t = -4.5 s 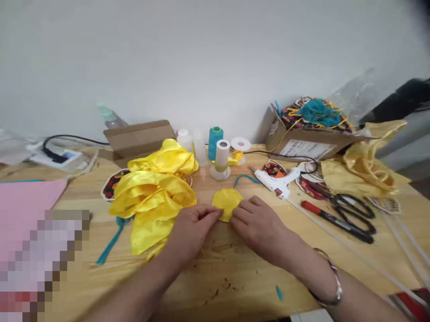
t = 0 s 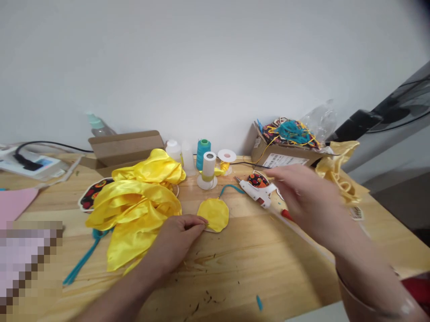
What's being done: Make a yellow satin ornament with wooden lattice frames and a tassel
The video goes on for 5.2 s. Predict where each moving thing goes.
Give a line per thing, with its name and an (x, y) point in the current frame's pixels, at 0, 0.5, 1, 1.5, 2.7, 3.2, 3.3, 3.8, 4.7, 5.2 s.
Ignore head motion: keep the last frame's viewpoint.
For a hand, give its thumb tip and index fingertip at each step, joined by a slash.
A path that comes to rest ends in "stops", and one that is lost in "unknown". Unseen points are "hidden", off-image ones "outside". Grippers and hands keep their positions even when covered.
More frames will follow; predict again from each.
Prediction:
white hot glue gun: (258, 193) (256, 194) (302, 154) (299, 154) (284, 192) (247, 254) (244, 255) (241, 254) (241, 251) (245, 250)
dark patterned fabric octagon: (257, 180) (257, 180) (273, 163) (274, 163) (239, 182) (240, 185) stops
right hand: (272, 188)/(256, 178) (260, 191)/(254, 192) (294, 173)/(284, 167) (287, 163)/(286, 152) (280, 208)/(268, 198) (235, 273)/(249, 255) (233, 271)/(248, 254) (230, 265)/(246, 250) (231, 258)/(247, 250) (236, 258)/(251, 249)

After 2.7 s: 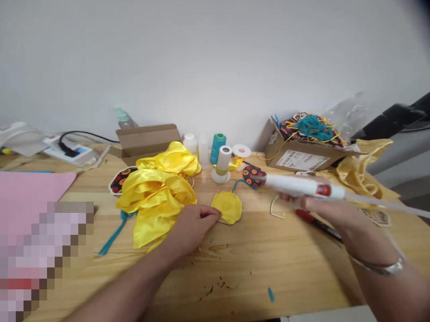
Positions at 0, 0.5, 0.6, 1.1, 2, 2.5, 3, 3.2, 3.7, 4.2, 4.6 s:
white hot glue gun: (304, 187) (260, 246) (257, 247) (254, 245) (254, 242) (258, 242) (261, 245) (258, 241) (264, 244) (247, 208) (233, 211)
right hand: (299, 202)/(285, 192) (248, 262)/(261, 247) (246, 260)/(261, 246) (243, 254)/(259, 242) (244, 248)/(259, 241) (248, 248)/(263, 242) (248, 255)/(266, 245) (247, 250)/(264, 242) (250, 257)/(266, 246) (239, 219)/(241, 214) (229, 220)/(232, 215)

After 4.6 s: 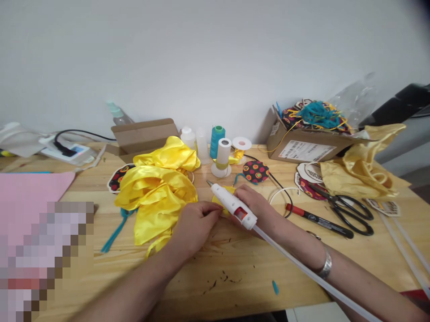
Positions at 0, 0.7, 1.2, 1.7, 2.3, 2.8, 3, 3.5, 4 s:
left hand: (220, 210)/(228, 209) (219, 211)/(228, 209) (219, 211)/(228, 209) (218, 221)/(221, 224) (215, 225)/(221, 224) (216, 225)/(221, 226) (215, 225)/(222, 223) stops

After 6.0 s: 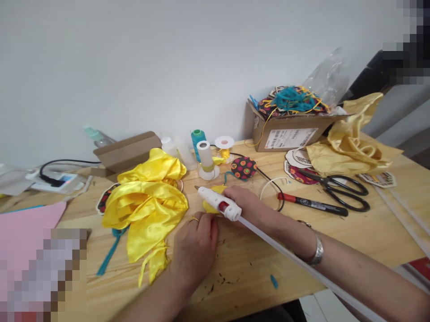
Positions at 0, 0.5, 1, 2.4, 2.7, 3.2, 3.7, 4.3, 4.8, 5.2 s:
white hot glue gun: (220, 203) (225, 191) (217, 200) (273, 170) (276, 180) (265, 197) (270, 178) (280, 188) stops
round yellow satin ornament: (213, 204) (213, 202) (209, 204) (217, 201) (218, 201) (221, 201) (221, 202) (220, 215) (211, 219) (212, 218)
left hand: (213, 218)/(214, 221) (213, 218)/(214, 222) (210, 218)/(214, 224) (215, 220)/(207, 196) (221, 213)/(204, 187) (228, 207)/(211, 182) (225, 209)/(210, 183) (217, 230)/(220, 194) (179, 229)/(193, 215) (202, 223)/(207, 220)
right hand: (219, 212)/(225, 209) (225, 204)/(229, 200) (216, 206)/(222, 203) (261, 189)/(257, 180) (266, 198)/(272, 192) (271, 202)/(267, 197) (287, 177)/(270, 173) (302, 172)/(281, 175) (234, 221)/(208, 215) (221, 220)/(207, 216)

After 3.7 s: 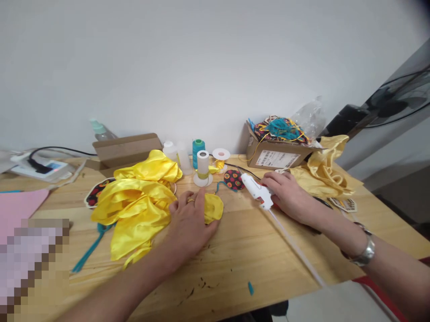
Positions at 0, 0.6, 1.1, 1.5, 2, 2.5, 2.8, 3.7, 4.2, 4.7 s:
white hot glue gun: (257, 191) (267, 203) stops
round yellow satin ornament: (212, 208) (210, 220) (202, 222) (202, 222) (205, 221) (204, 221) (203, 221) (203, 219) (205, 221) (204, 223)
left hand: (215, 215)/(204, 189) (204, 235)/(211, 201) (170, 229)/(185, 218) (192, 226)/(197, 224) (195, 228)/(200, 225) (186, 229)/(196, 220) (181, 233)/(195, 228) (174, 227)/(187, 214) (152, 218)/(157, 216) (159, 247)/(163, 240)
right hand: (272, 192)/(258, 188) (285, 191)/(267, 190) (222, 227)/(199, 219) (209, 225)/(197, 220) (215, 218)/(208, 221) (214, 223)/(201, 216) (206, 248)/(191, 222) (212, 236)/(206, 196) (219, 209)/(213, 206) (213, 215)/(210, 219)

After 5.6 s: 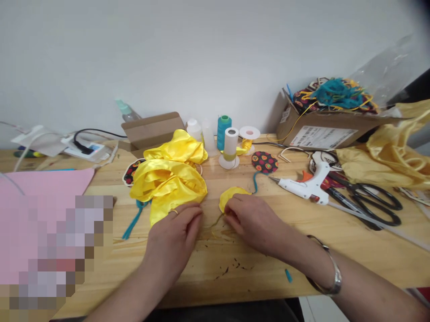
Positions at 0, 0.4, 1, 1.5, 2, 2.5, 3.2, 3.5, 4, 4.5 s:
left hand: (199, 213)/(205, 213) (213, 210)/(222, 204) (213, 210)/(217, 208) (213, 213)/(216, 215) (213, 215)/(216, 217) (214, 213)/(219, 213) (215, 214)/(220, 214) (216, 214)/(221, 213) (216, 217)/(223, 218) (216, 218)/(223, 219)
right hand: (229, 212)/(230, 217) (230, 213)/(231, 218) (232, 216)/(232, 221) (239, 219)/(233, 225) (234, 218)/(232, 223) (234, 216)/(231, 220) (238, 219)/(232, 224) (237, 219)/(231, 221) (236, 216)/(231, 220) (233, 213)/(231, 219)

